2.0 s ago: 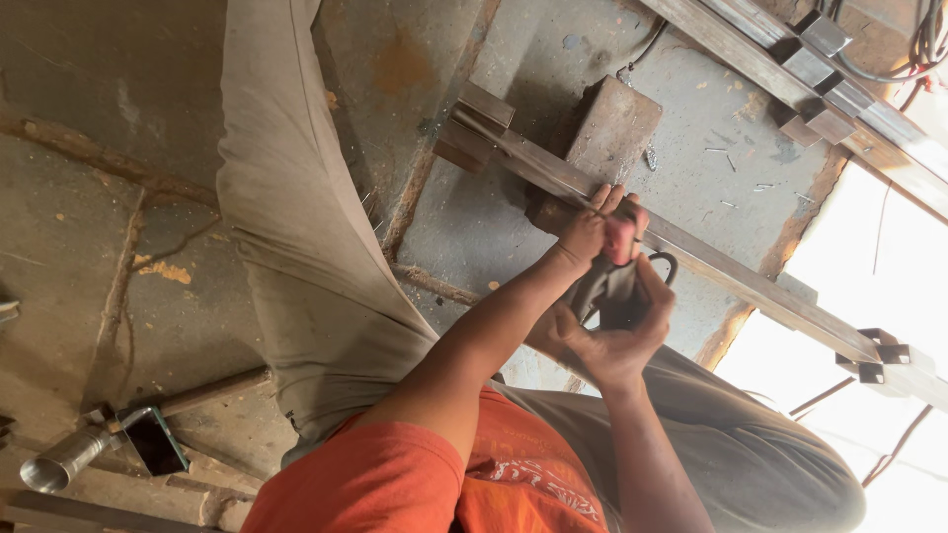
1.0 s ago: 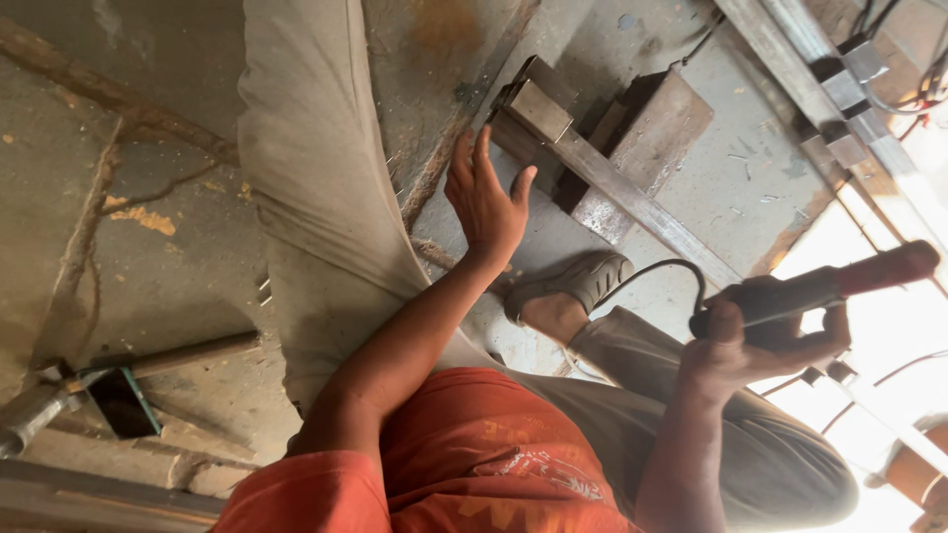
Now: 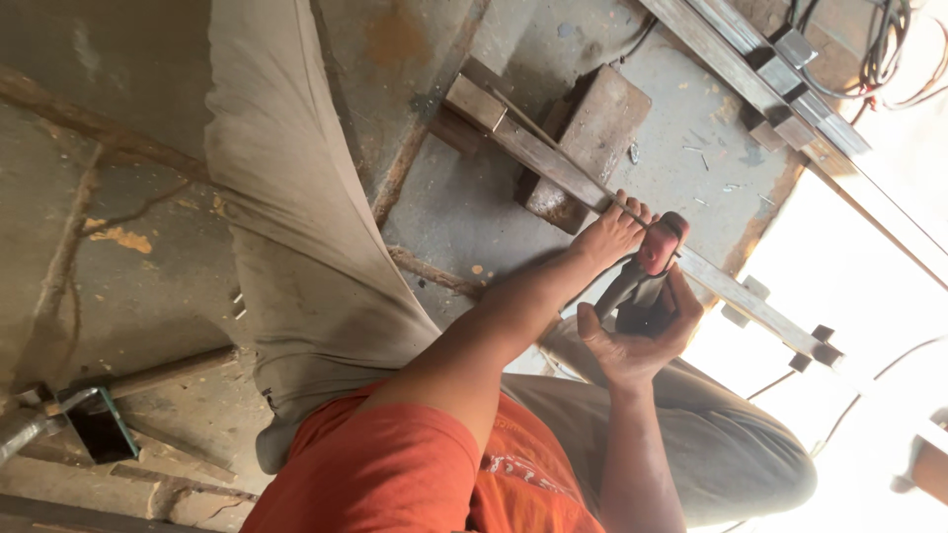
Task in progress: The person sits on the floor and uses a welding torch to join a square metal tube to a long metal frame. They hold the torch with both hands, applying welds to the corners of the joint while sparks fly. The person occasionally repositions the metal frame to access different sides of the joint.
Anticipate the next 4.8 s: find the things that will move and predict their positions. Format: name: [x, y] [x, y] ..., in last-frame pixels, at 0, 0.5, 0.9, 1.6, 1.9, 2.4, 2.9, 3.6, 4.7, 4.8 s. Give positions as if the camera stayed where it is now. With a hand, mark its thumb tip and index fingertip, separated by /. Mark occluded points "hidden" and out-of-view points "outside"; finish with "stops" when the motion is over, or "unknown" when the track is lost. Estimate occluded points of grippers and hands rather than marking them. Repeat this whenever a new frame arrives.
red and black welding electrode holder: [647, 269] [609, 271] [624, 257] [609, 243] [613, 246] [609, 237] stops
long square metal tube frame with short welded stubs: [678, 258] [673, 252] [684, 250] [695, 251] [706, 255] [696, 251] [694, 254] [699, 251] stops
left hand: [635, 235]/[656, 205] [629, 236]/[653, 209] [645, 226]/[652, 214] [657, 229]/[666, 216] [652, 229]/[665, 214] [646, 228]/[659, 214] [646, 230]/[658, 215] [653, 228]/[664, 212] [661, 223]/[674, 208] [651, 229]/[666, 212]
right hand: [582, 306]/[674, 273] [554, 303]/[640, 268] [565, 289]/[651, 255] [558, 279]/[637, 239] [563, 280]/[641, 239] [563, 274]/[635, 232] [562, 275]/[633, 231] stops

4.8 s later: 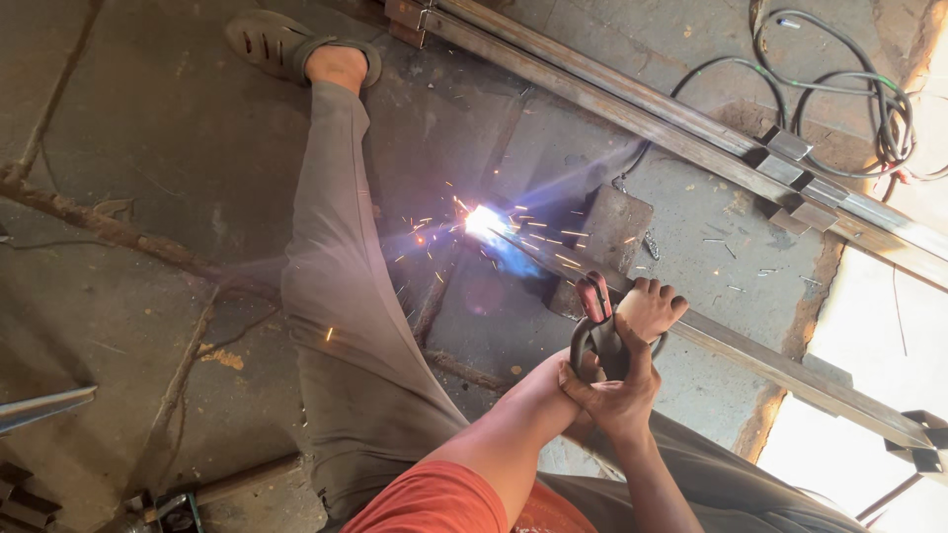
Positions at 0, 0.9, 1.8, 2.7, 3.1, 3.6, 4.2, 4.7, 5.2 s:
red and black welding electrode holder: [601, 326] [596, 330] [605, 335] [601, 336] [598, 346] [619, 331] [638, 348] [636, 350] [621, 340]
right hand: [562, 366]/[620, 320] [559, 369]/[620, 319] [563, 370]/[628, 325] [565, 370]/[622, 328] [562, 384]/[620, 338] [579, 368]/[639, 325] [592, 386]/[664, 344] [589, 385]/[659, 343] [582, 376]/[646, 333]

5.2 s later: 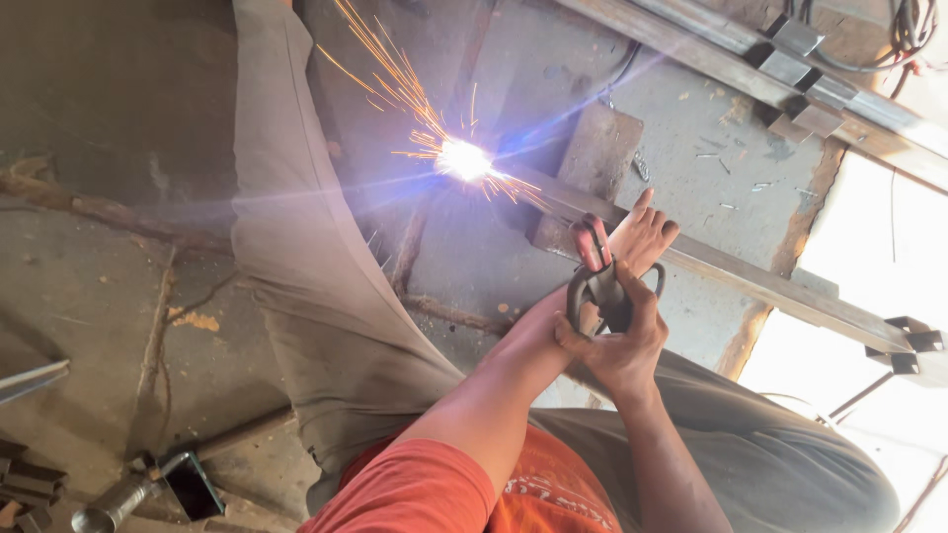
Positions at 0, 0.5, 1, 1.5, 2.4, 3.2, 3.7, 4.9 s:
red and black welding electrode holder: [598, 275] [580, 274] [565, 270] [562, 265] [569, 263] [568, 268] [568, 269] [614, 281]
right hand: [559, 315]/[624, 267] [550, 318]/[604, 259] [542, 319]/[591, 254] [545, 312]/[588, 251] [547, 310]/[598, 254] [544, 316]/[592, 257] [548, 317]/[594, 258] [563, 318]/[644, 275]

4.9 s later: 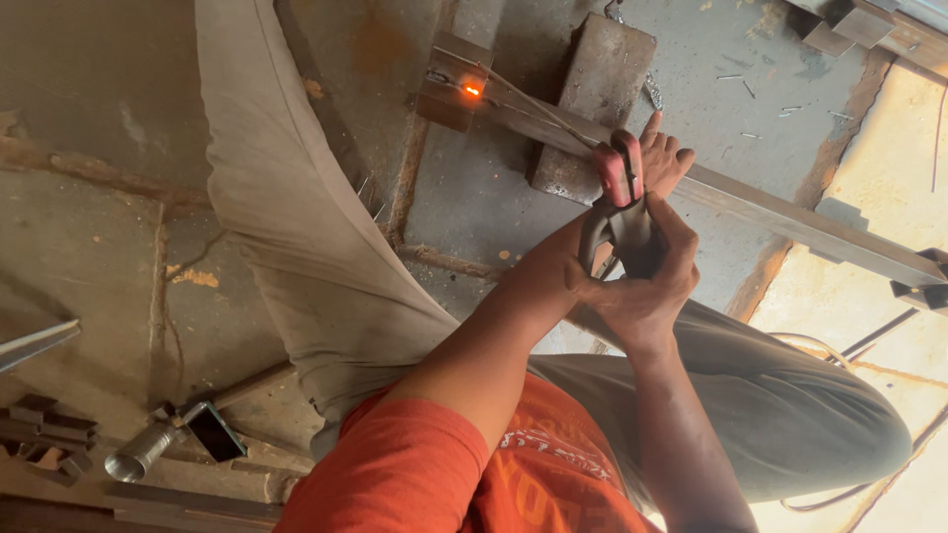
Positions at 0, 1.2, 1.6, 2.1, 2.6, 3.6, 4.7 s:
red and black welding electrode holder: [625, 210] [611, 142] [593, 155] [590, 151] [582, 140] [568, 141] [564, 140]
long square metal tube frame with short welded stubs: [701, 185] [710, 162] [696, 153] [708, 159] [720, 163] stops
left hand: [679, 171]/[683, 150] [655, 147]/[665, 118] [625, 161]/[665, 107] [641, 158]/[658, 123] [675, 149]/[678, 123] [638, 177]/[645, 153] [679, 137]/[678, 125]
right hand: [568, 253]/[659, 201] [557, 203]/[638, 129] [550, 209]/[621, 141] [548, 208]/[618, 140] [545, 199]/[606, 129] [538, 200]/[596, 124] [536, 198]/[593, 123]

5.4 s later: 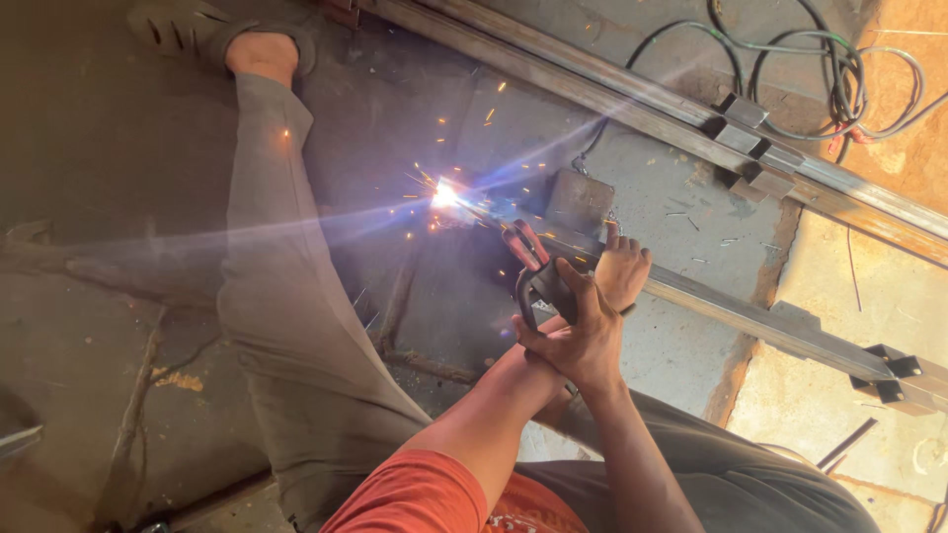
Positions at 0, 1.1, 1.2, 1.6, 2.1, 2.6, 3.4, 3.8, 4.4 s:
red and black welding electrode holder: [539, 271] [568, 290] [567, 289] [559, 282] [542, 280] [540, 280] [543, 277] [554, 282] [553, 273]
long square metal tube frame with short welded stubs: [675, 287] [654, 284] [658, 285] [674, 289] [678, 290] stops
left hand: [633, 271]/[643, 249] [613, 288]/[630, 246] [614, 289]/[628, 254] [635, 262]/[636, 254] stops
right hand: [517, 322]/[565, 263] [538, 333]/[591, 286] [538, 333]/[590, 284] [532, 331]/[584, 274] [525, 331]/[570, 270] [526, 331]/[568, 269] [534, 325]/[571, 265] stops

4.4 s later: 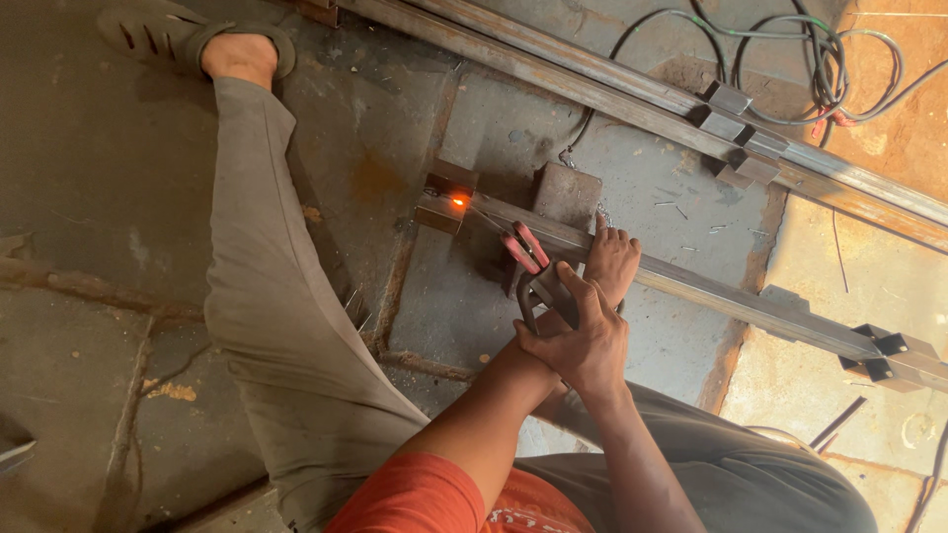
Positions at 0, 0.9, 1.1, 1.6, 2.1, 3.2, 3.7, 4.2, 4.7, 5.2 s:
red and black welding electrode holder: [542, 274] [526, 263] [514, 257] [516, 242] [509, 229] [500, 208] [543, 261] [547, 263] [492, 243] [484, 251]
long square metal tube frame with short welded stubs: [674, 281] [667, 275] [660, 270] [653, 258] [653, 252] [646, 240] [620, 263] [611, 264] stops
left hand: [619, 258]/[619, 248] [615, 258]/[622, 240] [595, 274]/[616, 237] [602, 237]/[600, 231] [597, 234]/[598, 220] [588, 221]/[590, 209] [574, 235]/[573, 239] [557, 223]/[555, 236] [524, 238]/[530, 252] [513, 249]/[520, 261]
right hand: [520, 325]/[566, 266] [517, 311]/[553, 253] [506, 306]/[542, 246] [493, 294]/[538, 233] [486, 286]/[533, 225] [468, 261]/[524, 198] [496, 302]/[567, 263] [500, 300]/[566, 256] [469, 291]/[504, 233] [468, 299]/[498, 240]

